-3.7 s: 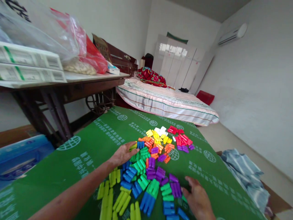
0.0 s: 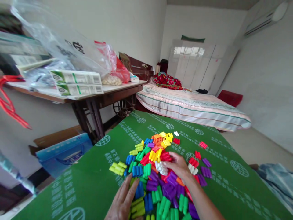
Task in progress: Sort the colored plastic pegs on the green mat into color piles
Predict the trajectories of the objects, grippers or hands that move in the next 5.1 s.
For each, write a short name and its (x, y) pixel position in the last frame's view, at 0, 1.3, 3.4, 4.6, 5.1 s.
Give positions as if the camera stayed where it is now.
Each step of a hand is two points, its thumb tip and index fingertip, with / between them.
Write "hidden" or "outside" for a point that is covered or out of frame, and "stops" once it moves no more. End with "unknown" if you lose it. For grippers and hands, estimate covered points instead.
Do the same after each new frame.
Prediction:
pile of colored plastic pegs: (160, 177) (168, 171) (162, 163) (163, 180) (162, 174)
left hand: (132, 213)/(139, 181) (158, 139)/(153, 135) (172, 137)/(169, 129) (168, 159)/(167, 157) (176, 162)/(173, 155)
right hand: (163, 163)/(164, 155) (192, 217)/(189, 183) (194, 172)/(198, 167) (176, 171)/(178, 157) outside/(161, 192)

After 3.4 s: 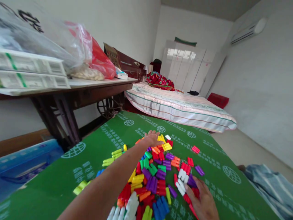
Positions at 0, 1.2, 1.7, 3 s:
pile of colored plastic pegs: (151, 176) (150, 204) (150, 194) (150, 184)
left hand: (164, 144)/(160, 134) (158, 173)/(157, 170) (167, 176)/(163, 166) (129, 162)/(123, 155)
right hand: (187, 186)/(191, 177) (167, 191)/(169, 171) outside outside

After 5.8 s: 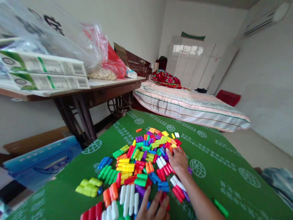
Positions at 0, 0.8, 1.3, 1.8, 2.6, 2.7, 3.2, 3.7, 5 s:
pile of colored plastic pegs: (140, 170) (138, 166) (145, 168) (148, 163) (140, 164) stops
long lime green peg stack: (159, 143) (159, 143) (159, 143) (159, 143) (159, 140) (161, 139) (163, 161) (167, 205) (169, 211)
left hand: (167, 213)/(168, 212) (162, 207)/(162, 195) (142, 142)/(142, 141) (143, 132)/(140, 131) (152, 150)/(154, 148) (155, 144)/(156, 140) (164, 140)/(163, 137) (168, 190)/(172, 200) (174, 209)/(174, 217)
right hand: (169, 149)/(171, 151) (181, 169)/(183, 166) (184, 170)/(182, 169) (182, 168)/(179, 167) (181, 168)/(176, 167) (180, 167)/(176, 166) (180, 167)/(175, 166) (183, 175)/(175, 171) (181, 178)/(178, 174)

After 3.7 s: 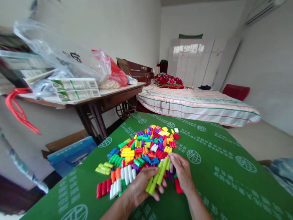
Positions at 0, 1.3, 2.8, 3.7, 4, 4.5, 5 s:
long lime green peg stack: (158, 176) (159, 180) (159, 183) (163, 180) (164, 178) stops
left hand: (160, 168)/(165, 176) (164, 179)/(165, 186) (166, 182)/(165, 188) (166, 188)/(165, 173) (164, 197)/(165, 172) (165, 192)/(169, 176) (168, 189)/(171, 179)
right hand: (171, 156)/(167, 156) (170, 159)/(170, 158) (171, 164)/(175, 170) (162, 177)/(163, 178) (167, 168)/(168, 170) (166, 171)/(166, 172) (166, 171)/(167, 172)

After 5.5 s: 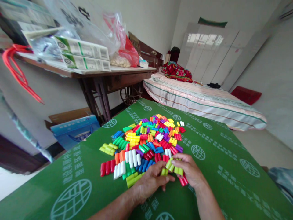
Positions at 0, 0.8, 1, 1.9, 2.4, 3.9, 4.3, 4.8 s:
long lime green peg stack: (169, 166) (169, 168) (169, 168) (168, 171) (167, 171) (167, 171) (169, 172) (169, 168)
left hand: (173, 179)/(174, 169) (170, 180)/(174, 172) (171, 181)/(174, 175) (173, 188)/(174, 176) (174, 183)/(173, 175) (173, 176)/(171, 175) (174, 178)/(173, 178) (173, 174)/(171, 175)
right hand: (171, 162)/(170, 163) (171, 164)/(170, 164) (171, 164)/(169, 165) (170, 167)/(168, 168) (169, 168)/(167, 169) (174, 156)/(174, 161) (172, 154)/(173, 159) (181, 147)/(174, 155)

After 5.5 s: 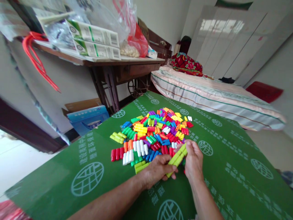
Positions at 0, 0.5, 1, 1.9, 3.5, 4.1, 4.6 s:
long lime green peg stack: (177, 159) (175, 161) (175, 155) (191, 155) (197, 158) (198, 157) (201, 159)
lime green peg cluster: (141, 166) (141, 166) (141, 166) (141, 166) hidden (161, 162) (167, 174)
left hand: (178, 168)/(177, 170) (178, 169)/(177, 170) (177, 174)/(177, 166) (175, 170)/(176, 173) unknown
right hand: (187, 140)/(185, 143) (181, 142)/(178, 145) (169, 150)/(176, 140) (184, 144)/(190, 137) (196, 142)/(195, 141) (196, 142)/(194, 141) (195, 145)/(197, 143)

